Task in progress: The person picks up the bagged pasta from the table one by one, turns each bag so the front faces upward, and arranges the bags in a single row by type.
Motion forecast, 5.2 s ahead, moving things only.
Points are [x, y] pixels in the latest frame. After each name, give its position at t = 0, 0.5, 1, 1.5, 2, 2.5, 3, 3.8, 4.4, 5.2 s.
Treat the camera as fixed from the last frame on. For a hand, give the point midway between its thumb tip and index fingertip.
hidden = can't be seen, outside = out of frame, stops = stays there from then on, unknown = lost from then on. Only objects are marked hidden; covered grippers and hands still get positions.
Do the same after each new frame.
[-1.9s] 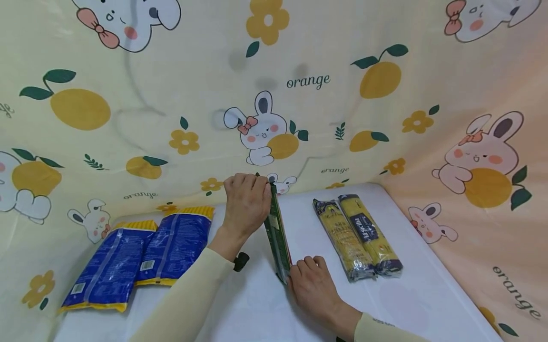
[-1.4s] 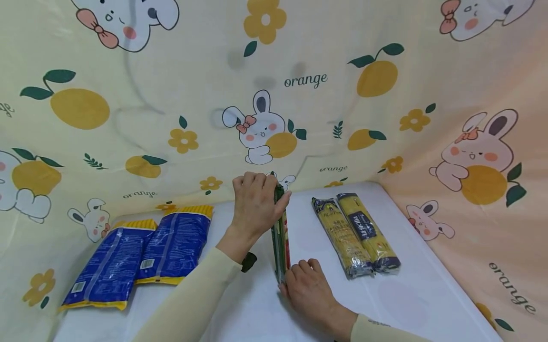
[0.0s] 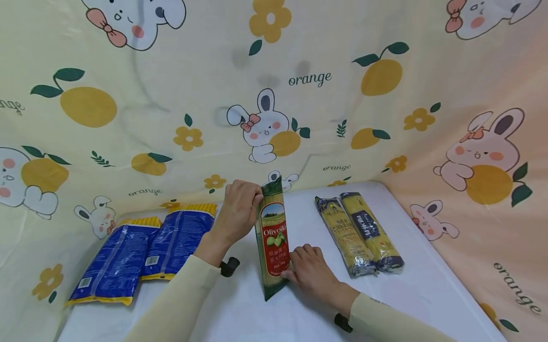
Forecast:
green and red spaghetti bag: [273, 238] [269, 240] [269, 252] [280, 260] [287, 262] [287, 263] [288, 262] [293, 255] [303, 246] [310, 242]
left hand: [267, 197] [256, 192] [251, 199] [260, 209] [269, 213] [281, 237] [288, 258] [293, 252] unknown
right hand: [292, 268] [291, 269] [294, 277] [304, 280] [309, 277] [299, 278] [290, 287] [297, 277] [308, 265] [315, 260]

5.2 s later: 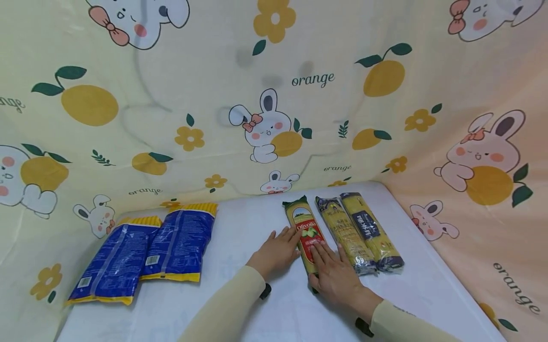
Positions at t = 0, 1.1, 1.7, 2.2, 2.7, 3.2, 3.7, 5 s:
blue and yellow pasta bag: [181, 241] [180, 241] [182, 243] [183, 246] [185, 246] [200, 252] [223, 258] [240, 265]
left hand: [305, 241] [193, 230] [201, 229] [204, 232] [207, 233] [223, 238] [247, 246] [242, 251]

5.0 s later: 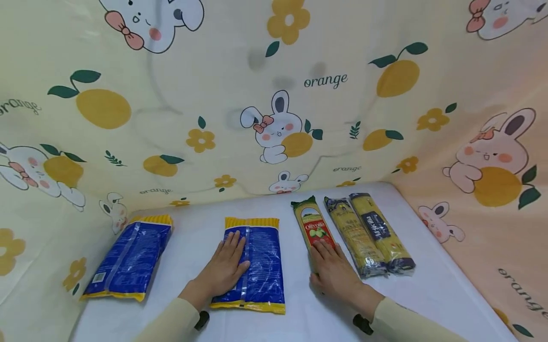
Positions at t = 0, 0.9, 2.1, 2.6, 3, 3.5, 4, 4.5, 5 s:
blue and yellow pasta bag: [250, 263] [259, 271] [257, 272] [257, 273] [258, 272] [259, 272] [257, 268] [268, 259] [278, 253]
left hand: [252, 250] [262, 265] [281, 221] [282, 225] [280, 225] [275, 220] [262, 214] [261, 202] [264, 203]
right hand: [316, 260] [283, 279] [287, 288] [287, 288] [293, 287] [300, 298] [298, 290] [304, 273] [304, 271]

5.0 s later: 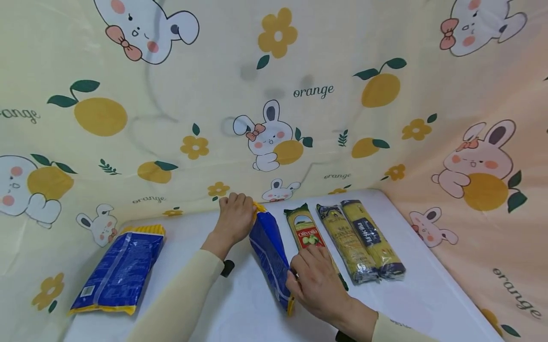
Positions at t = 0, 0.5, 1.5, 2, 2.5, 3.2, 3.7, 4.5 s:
blue and yellow pasta bag: [271, 257] [268, 258] [255, 258] [250, 264] [249, 264] [249, 264] [248, 269] [244, 275]
left hand: [257, 209] [259, 209] [243, 217] [233, 225] [231, 226] [232, 225] [229, 228] [220, 235]
right hand: [297, 273] [289, 276] [264, 292] [254, 303] [253, 305] [253, 302] [261, 308] [281, 287]

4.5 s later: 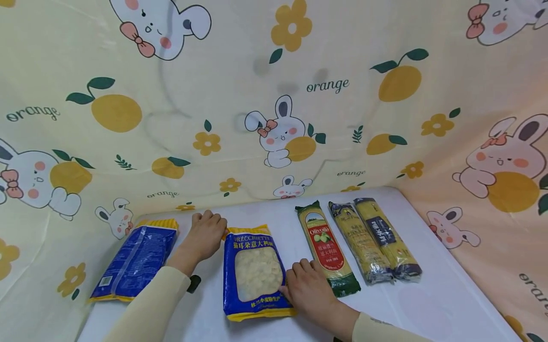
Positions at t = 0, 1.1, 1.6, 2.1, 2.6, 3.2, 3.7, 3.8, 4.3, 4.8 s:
blue and yellow pasta bag: [255, 272] [250, 276] [266, 259] [275, 257] [275, 260] [273, 261] [272, 259] [272, 258] [277, 252] [283, 250]
left hand: [231, 231] [225, 240] [241, 226] [249, 222] [248, 221] [282, 257] unknown
right hand: [292, 285] [285, 285] [303, 267] [309, 268] [310, 270] [307, 267] [296, 266] [296, 267] [300, 262] [303, 259]

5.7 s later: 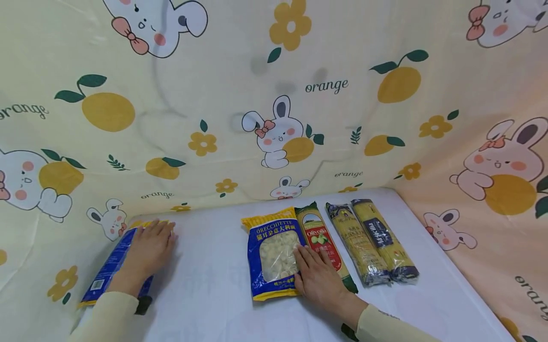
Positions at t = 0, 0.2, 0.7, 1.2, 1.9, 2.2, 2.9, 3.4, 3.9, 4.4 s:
blue and yellow pasta bag: [127, 264] [129, 265] [131, 265] [137, 266] [158, 266] [171, 266] [207, 274] [220, 284] stops
left hand: [181, 231] [152, 239] [144, 252] [149, 253] [171, 253] [185, 253] [211, 265] [220, 276] [217, 266] [246, 234]

